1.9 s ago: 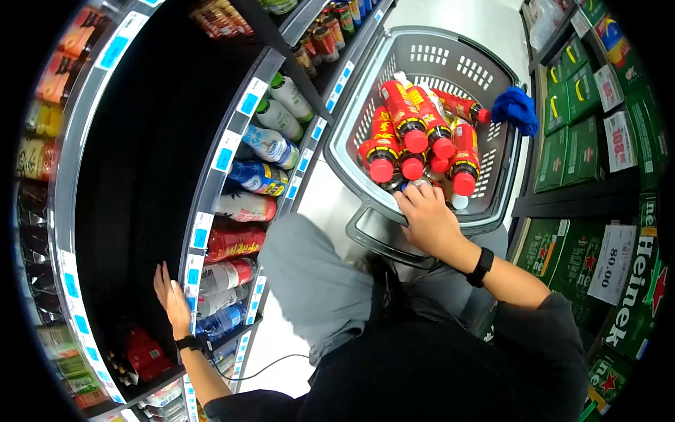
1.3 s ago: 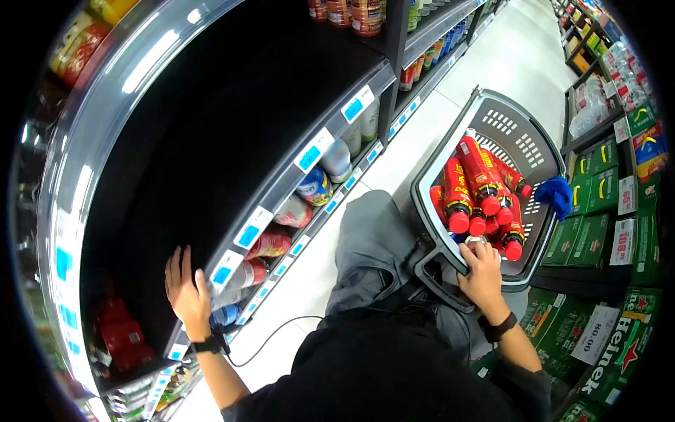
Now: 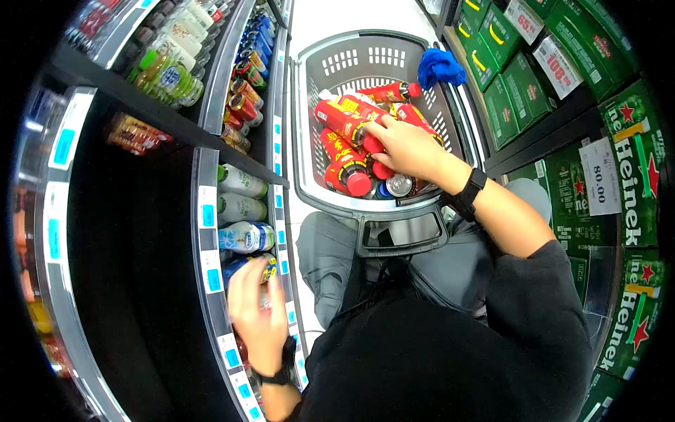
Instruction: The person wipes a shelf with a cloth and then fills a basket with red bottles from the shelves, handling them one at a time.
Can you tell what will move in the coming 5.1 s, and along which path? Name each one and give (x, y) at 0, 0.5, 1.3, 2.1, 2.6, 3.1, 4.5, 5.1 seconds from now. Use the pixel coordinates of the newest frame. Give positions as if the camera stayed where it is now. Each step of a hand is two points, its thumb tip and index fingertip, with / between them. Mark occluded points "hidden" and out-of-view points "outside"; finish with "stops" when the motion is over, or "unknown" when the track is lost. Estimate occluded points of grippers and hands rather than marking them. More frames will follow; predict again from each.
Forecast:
red tea bottle with red cap: (346, 124) (363, 117) (215, 163) (123, 186) (109, 188) (115, 185) stops
red tea bottle with red cap: (367, 109) (367, 109) (367, 109) (367, 109) (381, 118) (372, 117) (189, 197) (127, 179)
left hand: (261, 285)/(252, 271) (359, 133)/(350, 99) (189, 142)/(202, 137) (108, 166)/(94, 194) (115, 173)/(116, 177) (226, 182)/(209, 166) (154, 176)/(183, 165) (117, 160)/(107, 161)
right hand: (378, 152)/(371, 128) (374, 100)/(388, 89) (425, 75)/(427, 77) (415, 94)/(417, 98) (413, 128)/(417, 118) (390, 145)/(392, 120) (391, 109)/(381, 121) (396, 131)/(393, 141)

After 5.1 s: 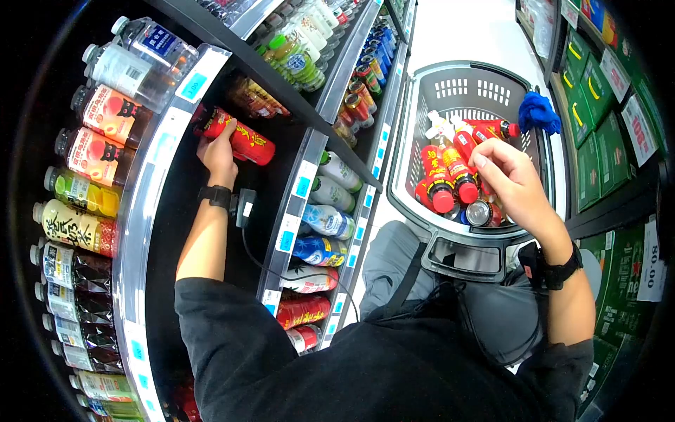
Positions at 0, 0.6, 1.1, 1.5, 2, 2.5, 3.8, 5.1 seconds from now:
red tea bottle with red cap: (236, 136) (231, 138) (232, 132) (228, 133) (217, 135) stops
red tea bottle with red cap: (487, 138) (487, 138) (487, 138) (487, 138) (500, 148) (497, 150) (534, 201) (245, 124)
left hand: (233, 117)/(222, 116) (244, 125)/(238, 128) (241, 119)/(236, 120) (241, 122)/(232, 120) (341, 177)/(332, 155) (380, 210)/(377, 198) (484, 256)/(494, 212) (255, 112)/(243, 111)
right hand: (476, 157)/(473, 166) (459, 186)/(459, 186) (454, 193)/(457, 192) (468, 175)/(468, 174) (514, 169)/(510, 151) (510, 174)/(512, 175) (510, 162)/(505, 142) (488, 159)/(477, 159)

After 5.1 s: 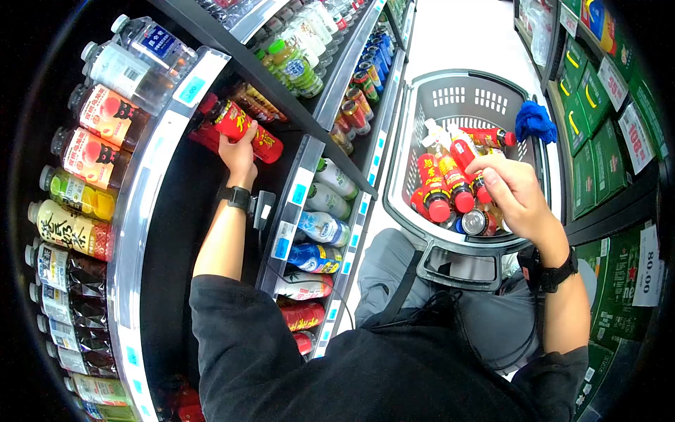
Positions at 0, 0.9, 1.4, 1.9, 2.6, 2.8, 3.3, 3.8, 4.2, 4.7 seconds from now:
red tea bottle with red cap: (243, 130) (238, 130) (230, 134) stops
red tea bottle with red cap: (432, 187) (432, 187) (432, 187) (432, 187) (432, 187) (432, 187) (430, 186) (441, 167) (429, 184) (280, 179)
left hand: (253, 118)/(240, 116) (244, 120)/(227, 122) (239, 124)/(215, 126) (239, 138)/(226, 143) (289, 200)/(268, 181) (288, 201)/(268, 182) (290, 202)/(269, 182) (370, 210)/(359, 173) (448, 186)/(425, 160) (255, 152)/(289, 151)
right hand: (487, 171)/(476, 170) (463, 183)/(459, 180) (466, 186)/(462, 186) (463, 190)/(461, 187) (481, 188)/(477, 175) (452, 206)/(442, 187) (438, 220)/(432, 211) (449, 154)/(437, 152) (482, 181)/(433, 150) (480, 177)/(448, 162)

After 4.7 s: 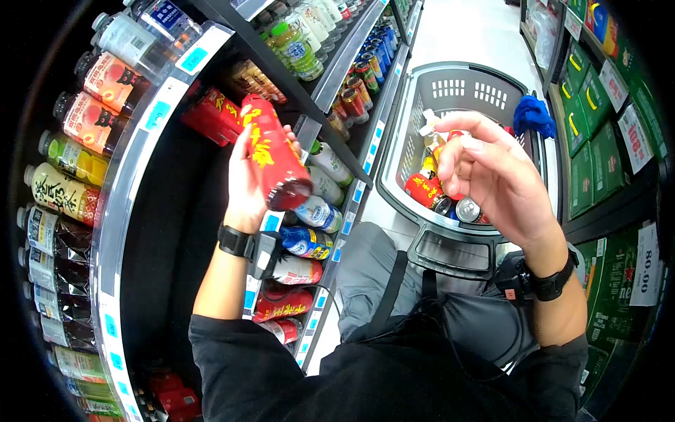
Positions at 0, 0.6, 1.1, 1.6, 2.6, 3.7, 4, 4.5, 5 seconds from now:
red tea bottle with red cap: (273, 151) (241, 118) (241, 108) stops
red tea bottle with red cap: hidden hidden hidden hidden (446, 169) (430, 185) (383, 168) (208, 173) (199, 154)
left hand: (250, 120)/(283, 122) (249, 99)/(232, 101) (252, 97)/(221, 106) (256, 115)/(245, 120) (280, 193)/(268, 170) (406, 224)/(387, 167) (397, 218)/(369, 168) (193, 153)/(204, 153) (204, 145)/(189, 143)
right hand: (472, 136)/(439, 123) (454, 163)/(430, 164) (432, 180)/(417, 187) (435, 149)/(423, 154) (452, 182)/(446, 172) (452, 155)/(464, 124) (450, 143)/(464, 100) (437, 174)/(437, 132) (442, 178)/(440, 148)

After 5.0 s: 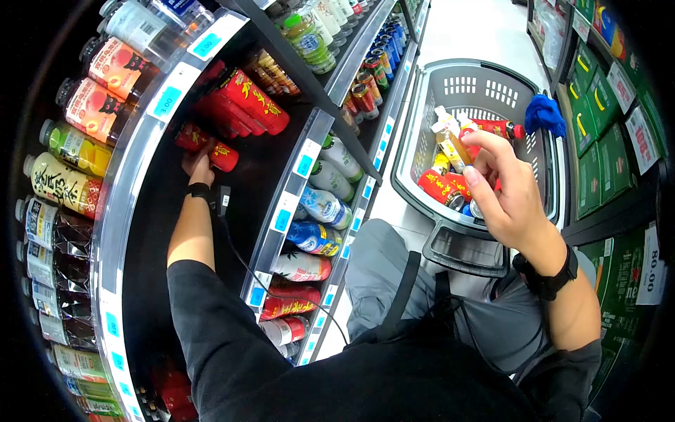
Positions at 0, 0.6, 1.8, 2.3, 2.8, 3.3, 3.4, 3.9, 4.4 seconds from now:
red tea bottle with red cap: hidden hidden (479, 145) (454, 170) (285, 161) (232, 186) (227, 188) (220, 183) (218, 158)
left hand: (212, 138)/(196, 135) (199, 144)/(201, 141) (384, 231)/(381, 221) (439, 221)/(413, 179) (289, 160)/(309, 157) (208, 165)/(240, 158) (204, 168)/(233, 159) (194, 165)/(208, 159) (205, 138)/(204, 133)
right hand: (470, 171)/(468, 140) (474, 138)/(472, 135) (479, 150)/(480, 143) (469, 122)/(472, 120) (503, 92)/(484, 82) (473, 116)/(459, 108) (470, 120)/(456, 113) (461, 129)/(450, 124) (458, 147)/(450, 146)

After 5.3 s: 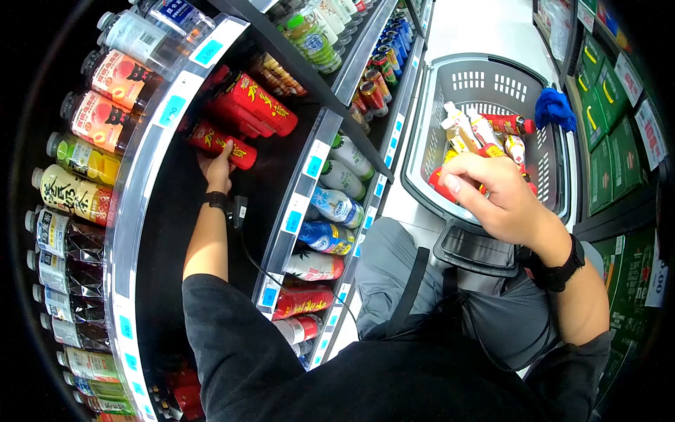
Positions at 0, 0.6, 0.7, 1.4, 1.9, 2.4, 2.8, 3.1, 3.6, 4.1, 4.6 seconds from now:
red tea bottle with red cap: (515, 177) (515, 177) (515, 177) (510, 168) (504, 161) (521, 135) (449, 213) (331, 199) (228, 154) (230, 138) (234, 133)
left hand: (231, 137)/(213, 138) (232, 135)/(210, 134) (233, 137)/(218, 141) (368, 227)/(363, 211) (388, 232)/(388, 221) (418, 223)/(416, 212) (460, 244)/(432, 193) (324, 180)/(345, 177) (230, 136)/(216, 133) (237, 126)/(221, 129) (246, 134)/(232, 137)
right hand: (451, 180)/(447, 179) (465, 159)/(463, 157) (491, 112)/(489, 112) (519, 182)/(525, 181) (503, 162)/(504, 154) (506, 102)/(512, 87) (455, 182)/(447, 162) (477, 125)/(454, 131) (462, 152)/(451, 177) (458, 155)/(450, 179) (486, 95)/(479, 118)

